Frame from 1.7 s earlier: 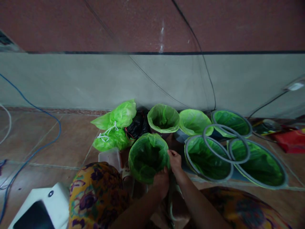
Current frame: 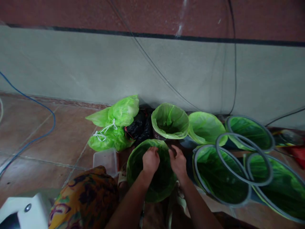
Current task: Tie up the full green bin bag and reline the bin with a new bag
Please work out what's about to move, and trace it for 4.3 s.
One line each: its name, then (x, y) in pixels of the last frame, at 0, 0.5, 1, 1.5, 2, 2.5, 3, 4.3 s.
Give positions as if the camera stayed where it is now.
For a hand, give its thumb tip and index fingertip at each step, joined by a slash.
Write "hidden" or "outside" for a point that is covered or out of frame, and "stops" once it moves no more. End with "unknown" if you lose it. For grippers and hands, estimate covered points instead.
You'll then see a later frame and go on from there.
green bin liner bag: (151, 170) (153, 171) (153, 172) (152, 173) (152, 174) (153, 174) (155, 173) (156, 174)
left hand: (155, 152)/(158, 150) (150, 143)/(151, 142) (140, 151)/(137, 141) (135, 149)/(138, 149) (134, 151)/(138, 150) (140, 150)/(142, 147) (138, 144)/(137, 140) (145, 152)/(144, 147)
right hand: (169, 150)/(171, 146) (163, 149)/(162, 147) (162, 151)/(165, 145) (150, 145)/(147, 144) (153, 144)/(149, 143) (156, 147)/(155, 146) (175, 162)/(175, 163) (165, 153)/(164, 148)

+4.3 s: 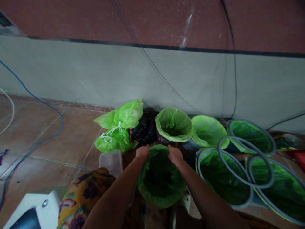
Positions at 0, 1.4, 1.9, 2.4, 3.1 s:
grey plastic bin ring: (245, 162) (249, 163) (184, 160) (161, 172) (162, 175)
right hand: (169, 155)/(168, 150) (230, 172)/(222, 171) (182, 186)/(176, 185) (162, 198)/(158, 196) (162, 201)/(158, 194)

